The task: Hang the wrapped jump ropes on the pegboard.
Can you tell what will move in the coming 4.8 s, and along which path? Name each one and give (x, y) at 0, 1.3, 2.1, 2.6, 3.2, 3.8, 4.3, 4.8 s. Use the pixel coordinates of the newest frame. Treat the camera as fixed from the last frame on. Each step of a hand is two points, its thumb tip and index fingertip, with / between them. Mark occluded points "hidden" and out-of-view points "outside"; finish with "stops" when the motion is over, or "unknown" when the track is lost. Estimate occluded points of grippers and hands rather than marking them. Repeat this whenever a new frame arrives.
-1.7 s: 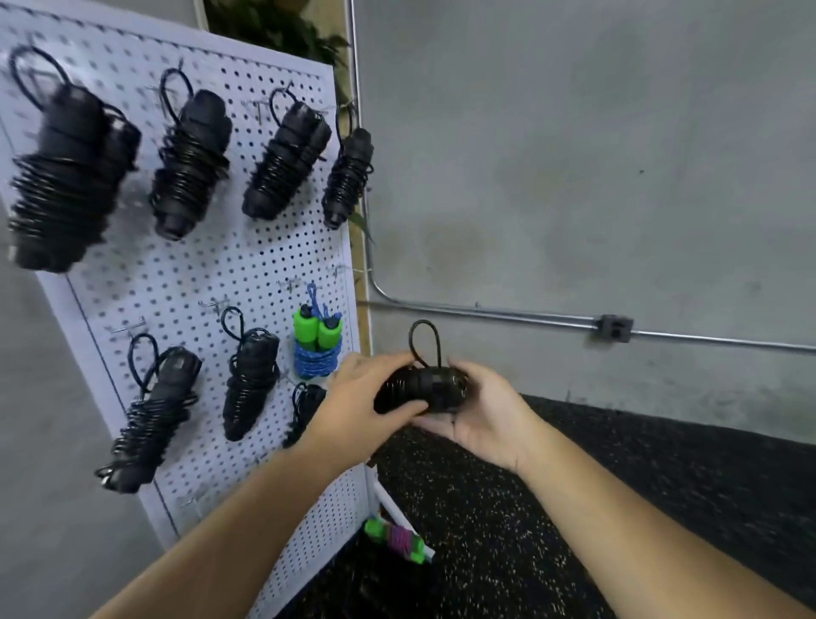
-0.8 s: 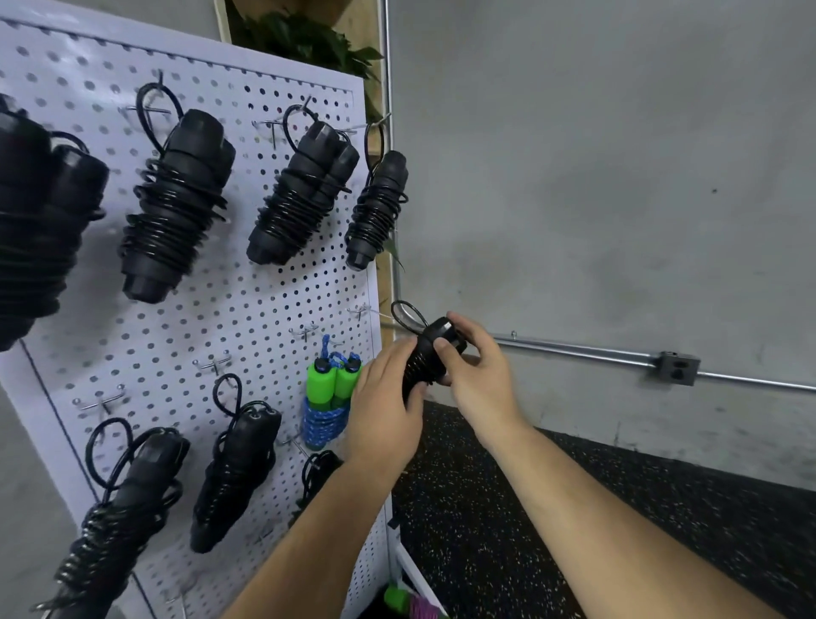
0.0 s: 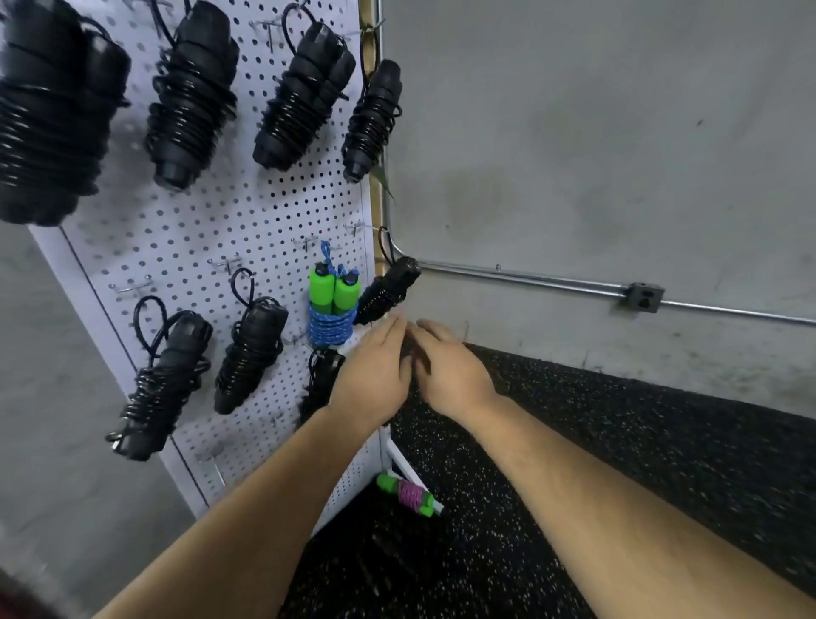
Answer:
black wrapped jump rope: hidden (382, 575) (397, 608) (373, 470) (298, 509) (260, 518) (259, 525) (251, 513)
left hand: (408, 358)/(402, 317) (385, 586)/(379, 568) outside/(377, 597) (380, 527)/(367, 461) (265, 580)/(269, 487) (237, 566)/(228, 506) (235, 567)/(225, 515) (246, 574)/(238, 547)
right hand: (417, 364)/(406, 328) (391, 577)/(412, 553) (434, 585)/(426, 571) (374, 460)/(371, 429) (282, 501)/(301, 448) (237, 527)/(251, 481) (231, 538)/(244, 495) (260, 531)/(264, 494)

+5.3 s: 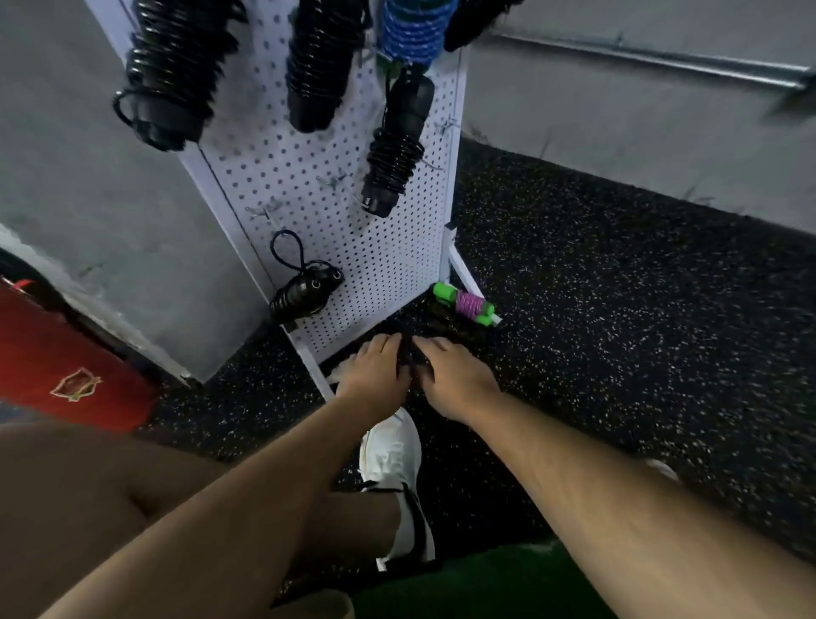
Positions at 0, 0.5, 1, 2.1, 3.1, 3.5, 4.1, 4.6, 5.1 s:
black wrapped jump rope: (413, 361) (413, 361) (460, 379) (401, 292) (378, 247) (367, 246) stops
black wrapped jump rope: (456, 323) (456, 323) (456, 323) (456, 323) (456, 323) (456, 323) (456, 323) (456, 323) (440, 336)
left hand: (408, 361)/(396, 329) (439, 403)/(432, 374) (446, 402)/(444, 376) (390, 261)/(397, 262) (349, 211)/(358, 226) (354, 228)/(352, 216) (452, 316)/(447, 291) (449, 336)/(445, 315) (437, 342)/(436, 334)
right hand: (419, 365)/(416, 333) (461, 421)/(463, 374) (450, 404)/(473, 366) (406, 252)/(401, 246) (379, 203)/(370, 196) (378, 222)/(374, 206) (460, 314)/(454, 297) (453, 357)/(452, 317) (438, 346)/(452, 331)

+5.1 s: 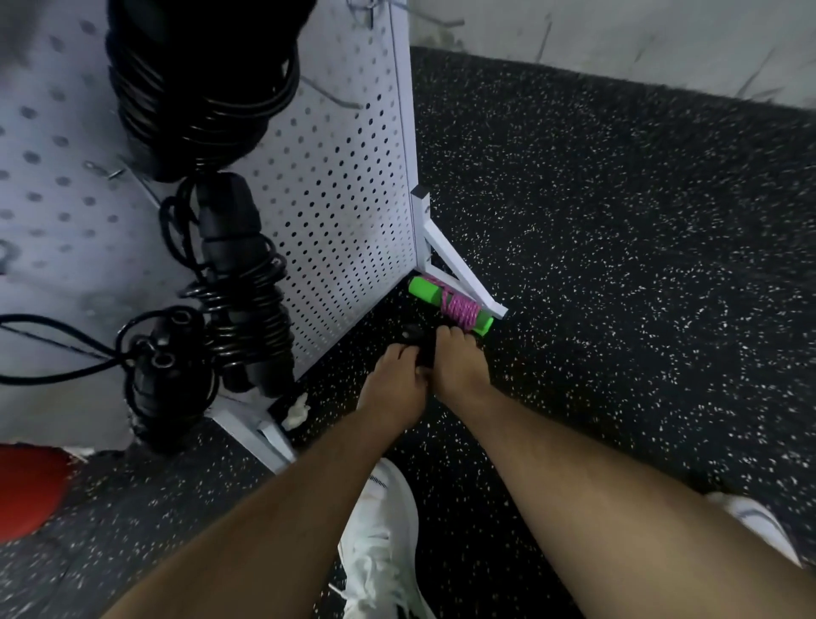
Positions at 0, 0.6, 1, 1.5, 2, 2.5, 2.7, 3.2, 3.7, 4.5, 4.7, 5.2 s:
black wrapped jump rope: (425, 346) (466, 297) (444, 320) (416, 299) (402, 214) (355, 188) (365, 211) stops
pink jump rope with green handles: (455, 308) (455, 308) (455, 308) (455, 308) (455, 308) (455, 308) (455, 308) (447, 326) (450, 322) (539, 350) (553, 354) (540, 242)
left hand: (420, 366)/(417, 349) (472, 309)/(438, 275) (446, 274)/(418, 224) (401, 204)/(401, 216) (328, 144)/(362, 165) (386, 251)/(363, 201) (429, 316)/(419, 277) (454, 341)/(450, 305) (445, 344)/(445, 315) (552, 319)/(539, 271) (546, 289)/(556, 267) (516, 86)/(529, 89)
right hand: (422, 364)/(440, 339) (451, 325)/(488, 292) (489, 292)/(481, 253) (413, 99)/(402, 107) (380, 69)/(374, 80) (419, 171)/(405, 151) (466, 282)/(448, 252) (459, 348)/(450, 320) (442, 347)/(466, 323) (553, 300)/(536, 257) (537, 259)/(535, 252) (537, 92)/(530, 109)

